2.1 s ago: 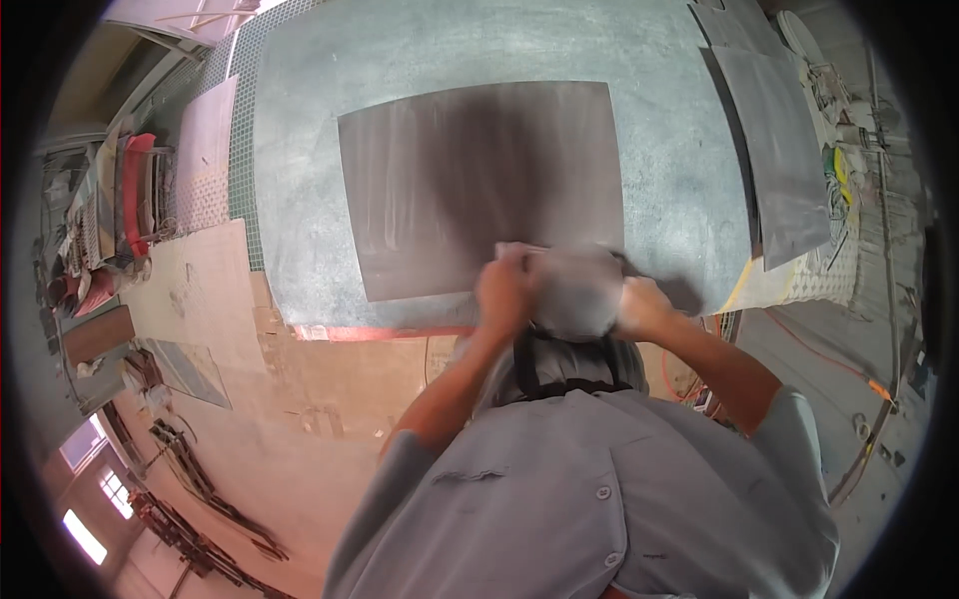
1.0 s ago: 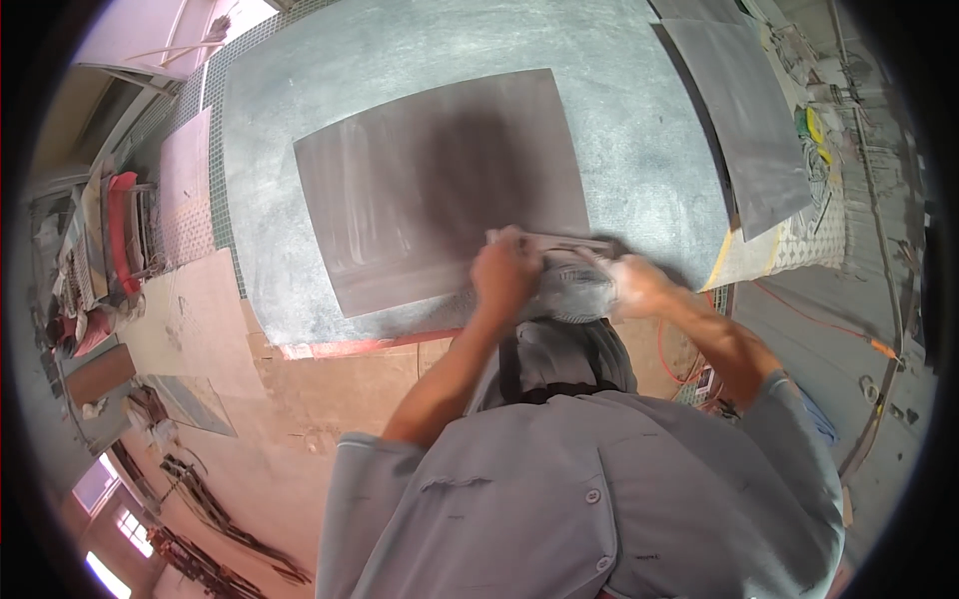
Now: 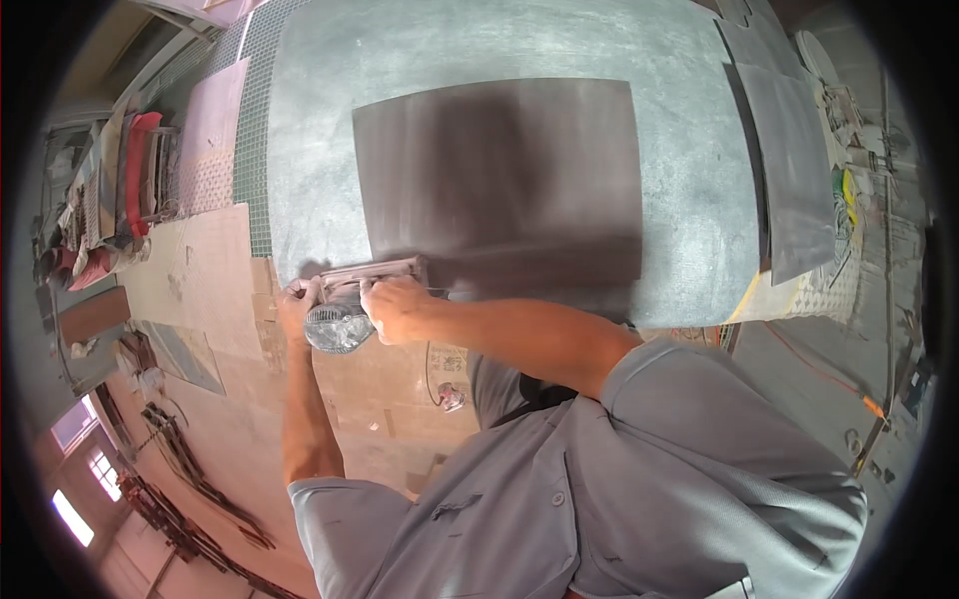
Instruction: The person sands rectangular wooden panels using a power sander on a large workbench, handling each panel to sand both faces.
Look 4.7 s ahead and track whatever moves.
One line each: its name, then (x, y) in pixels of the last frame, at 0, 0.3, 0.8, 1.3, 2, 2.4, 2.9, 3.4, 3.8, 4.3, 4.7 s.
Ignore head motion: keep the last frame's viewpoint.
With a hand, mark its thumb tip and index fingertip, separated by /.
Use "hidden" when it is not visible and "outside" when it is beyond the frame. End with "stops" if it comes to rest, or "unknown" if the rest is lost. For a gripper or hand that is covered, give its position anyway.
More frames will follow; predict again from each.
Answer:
electric power sander: (343, 314) (433, 281) (662, 237) (431, 258) (435, 218) (643, 185) (431, 199) (329, 213) (529, 143) (578, 97) (343, 125)
left hand: (318, 277)/(319, 291) (405, 230)/(398, 243) (626, 192)/(612, 192) (396, 219)/(394, 232) (411, 166)/(401, 184) (627, 138)/(597, 140) (395, 153)/(392, 174) (302, 175)/(303, 200) (501, 87)/(478, 108) (527, 59)/(514, 71) (308, 109)/(309, 128)
right hand: (389, 319)/(374, 275) (489, 299)/(471, 240) (677, 257)/(674, 237) (487, 267)/(457, 208) (487, 236)/(476, 199) (663, 216)/(658, 191) (483, 212)/(460, 170) (380, 219)/(376, 208) (567, 172)/(548, 127) (617, 118)/(615, 101) (389, 106)/(382, 100)

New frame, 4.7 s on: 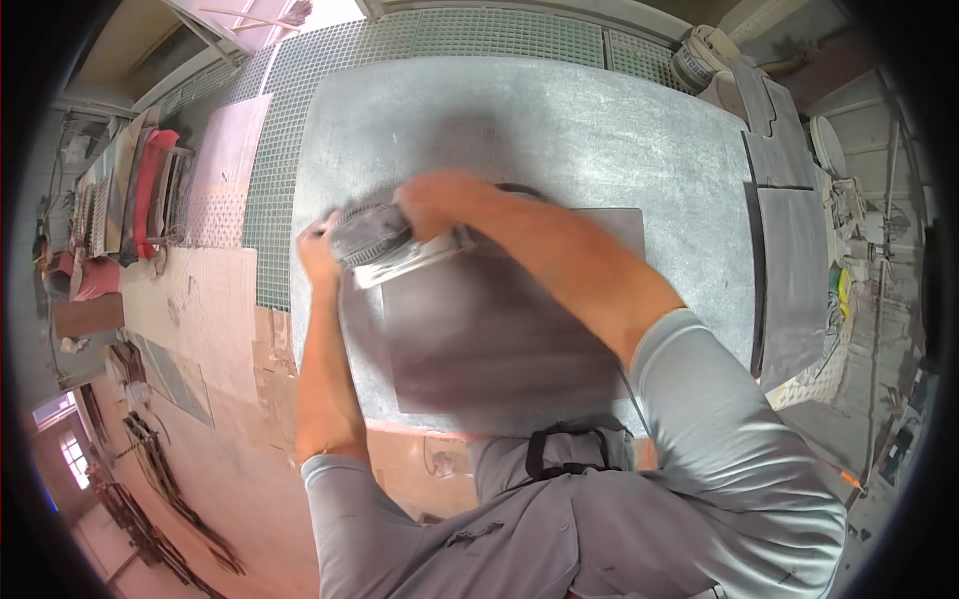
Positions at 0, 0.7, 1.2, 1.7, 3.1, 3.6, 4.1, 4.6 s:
electric power sander: (378, 240) (544, 208) (641, 216) (639, 247) (509, 237) (663, 267) (425, 268) (354, 322)
left hand: (340, 211)/(339, 229) (498, 171)/(488, 183) (608, 178)/(596, 187) (601, 197)/(585, 204) (481, 181)/(470, 192) (642, 212)/(624, 215) (392, 224)/(387, 240) (325, 274)/(325, 293)
right hand: (428, 234)/(419, 222) (588, 226)/(581, 210) (672, 244)/(672, 231) (658, 276)/(660, 258) (537, 272)/(535, 230) (680, 296)/(678, 275) (465, 291)/(448, 250) (402, 334)/(396, 309)

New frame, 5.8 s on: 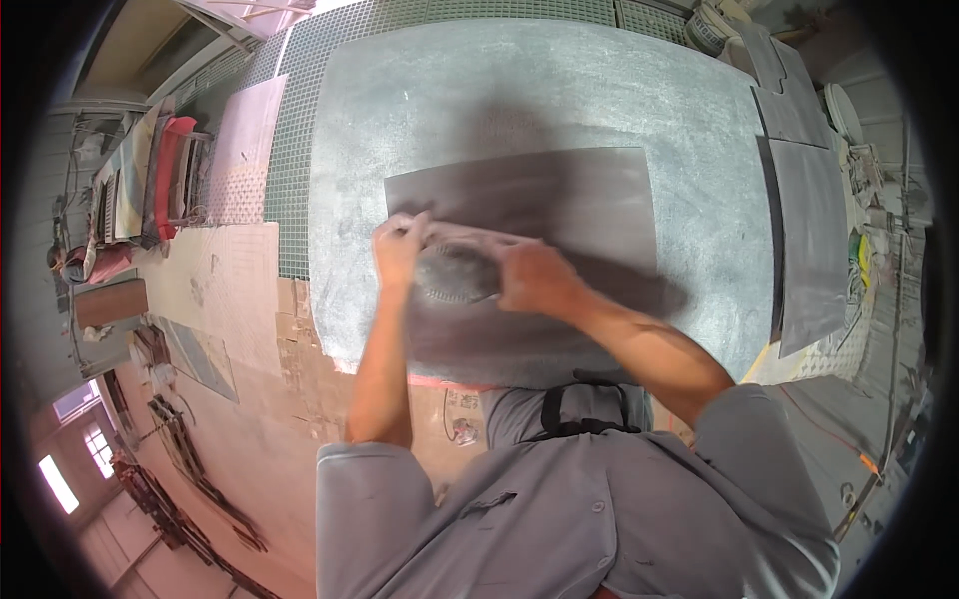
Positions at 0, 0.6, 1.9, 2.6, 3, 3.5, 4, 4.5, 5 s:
electric power sander: (457, 267) (440, 305) (395, 363) (667, 332) (466, 371) (443, 359) (689, 322) (712, 318) (699, 315)
plain gray-brown wooden panel: (524, 252) (524, 252) (524, 252) (524, 252) (524, 252) (524, 252) (524, 252) (532, 251) (578, 232)
left hand: (427, 218)/(423, 231) (422, 245)/(419, 267) (370, 320)/(370, 339) (635, 301)/(626, 305) (433, 341)/(433, 353) (422, 322)/(419, 339) (669, 287)/(657, 279) (503, 305)/(513, 296) (528, 292)/(523, 271)
right hand: (510, 283)/(491, 242) (500, 325)/(490, 274) (444, 381)/(433, 332) (685, 346)/(675, 307) (512, 391)/(495, 340) (492, 392)/(483, 342) (710, 371)/(713, 347) (725, 369)/(737, 343) (725, 375)/(735, 337)

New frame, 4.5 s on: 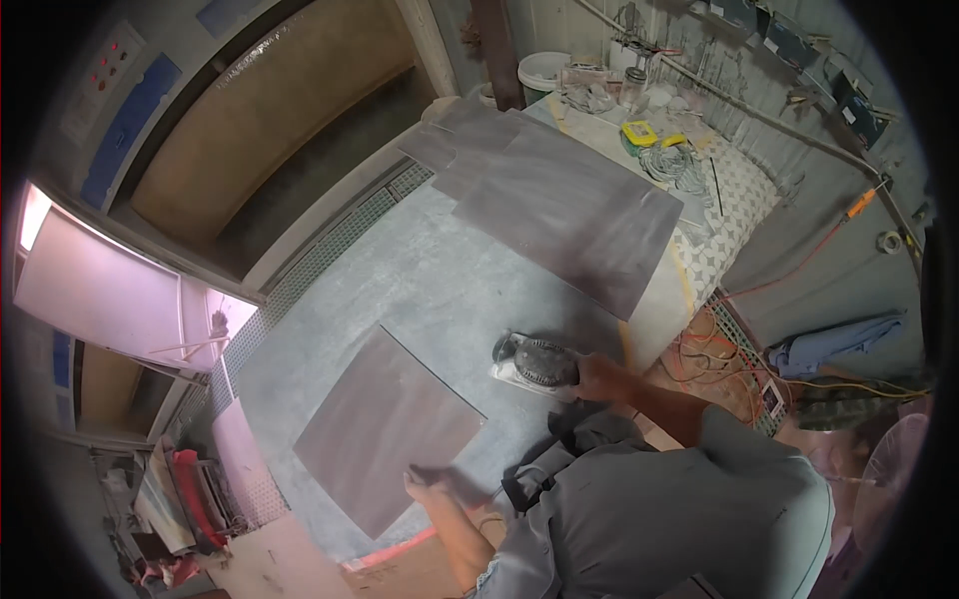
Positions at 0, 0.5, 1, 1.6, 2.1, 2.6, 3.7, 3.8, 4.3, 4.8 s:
electric power sander: (539, 364) (507, 378) (497, 384) (497, 384) (495, 358) (506, 351) (491, 368) (513, 362) (600, 364) (484, 415)
plain gray-brown wooden panel: (387, 431) (353, 411) (526, 236) (568, 200) stops
wooden panel with dark brown border: hidden hidden hidden hidden (425, 528) (441, 537) (345, 535) (365, 484) (385, 456) (383, 424)
left hand: (404, 473)/(411, 464) (347, 458)/(345, 449) (488, 275)/(491, 272) (468, 472)/(482, 476) (432, 526)/(448, 520) (454, 533)/(466, 534) (413, 565)/(411, 558) (454, 490)/(457, 480) (450, 488)/(454, 494) (432, 481)/(442, 485)
right hand: (569, 390)/(568, 360) (541, 403)/(541, 365) (608, 267)/(601, 267) (600, 310)/(603, 312) (507, 372)/(487, 334) (527, 367)/(529, 358) (523, 385)/(520, 380) (543, 381)/(538, 376) (622, 393)/(621, 391) (507, 436)/(496, 417)

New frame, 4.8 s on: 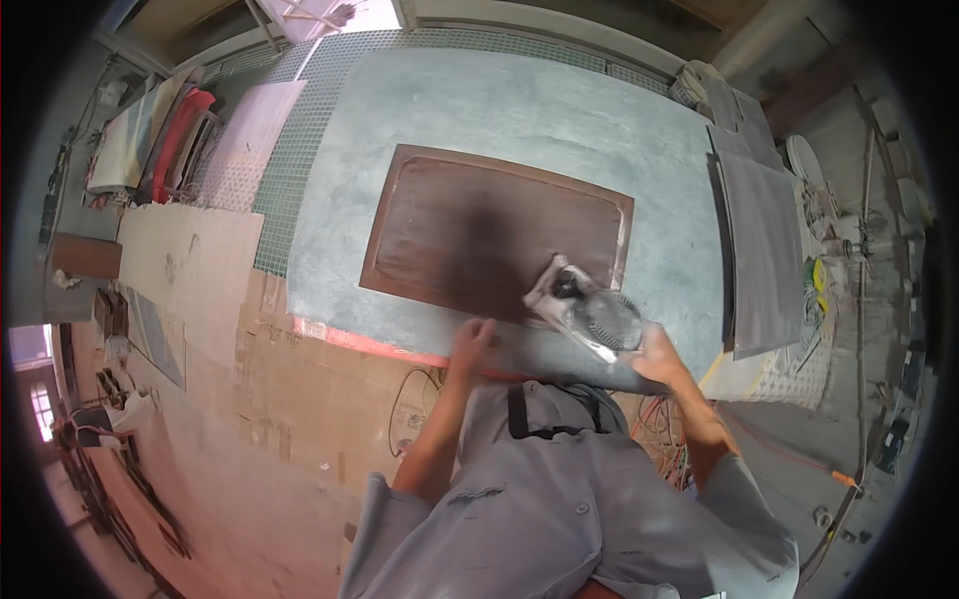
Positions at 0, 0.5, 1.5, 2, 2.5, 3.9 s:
electric power sander: (596, 314) (389, 281) (368, 284) (522, 299) (553, 284) (590, 251)
left hand: (491, 324)/(492, 335) (376, 240)/(376, 252) (356, 234)/(351, 244) (506, 242)/(493, 245) (522, 229)/(511, 234) (560, 197)/(546, 202)
right hand: (620, 356)/(620, 331) (433, 300)/(427, 268) (411, 293)/(406, 253) (547, 320)/(547, 269) (577, 299)/(572, 261) (611, 265)/(611, 247)

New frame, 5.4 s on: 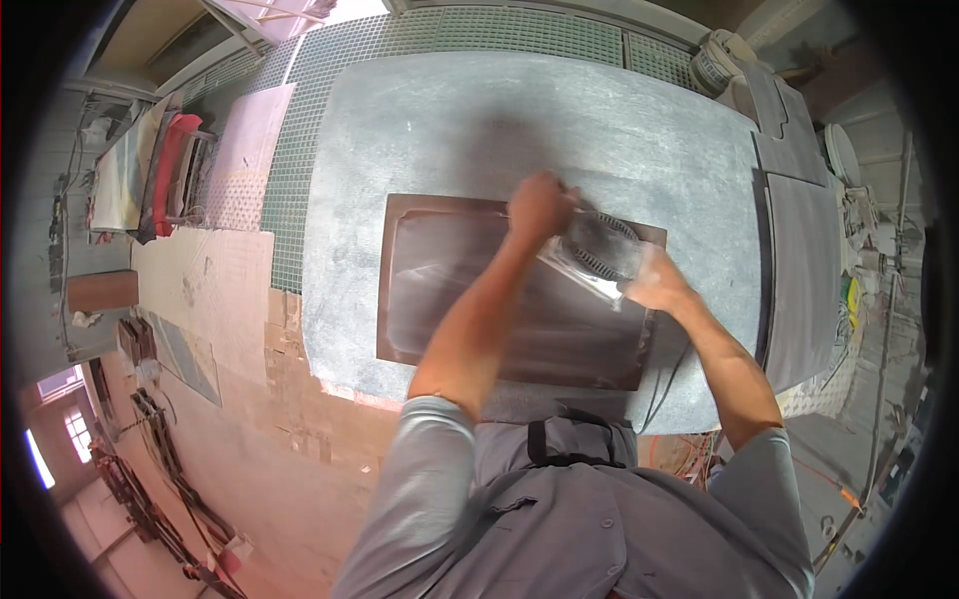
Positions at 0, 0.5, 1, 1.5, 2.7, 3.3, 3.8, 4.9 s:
electric power sander: (598, 249) (395, 215) (420, 228) (624, 235) (481, 223) (394, 268) (657, 297) (411, 299)
left hand: (571, 195)/(555, 195) (381, 173)/(371, 189) (408, 177)/(399, 190) (597, 190)/(579, 193) (448, 183)/(438, 196) (378, 215)/(369, 234) (646, 239)/(627, 239) (391, 243)/(384, 259)
right hand: (621, 285)/(619, 260) (426, 237)/(423, 212) (470, 251)/(464, 225) (650, 269)/(644, 249) (510, 256)/(503, 223) (443, 283)/(438, 261) (674, 328)/(674, 304) (457, 324)/(449, 281)

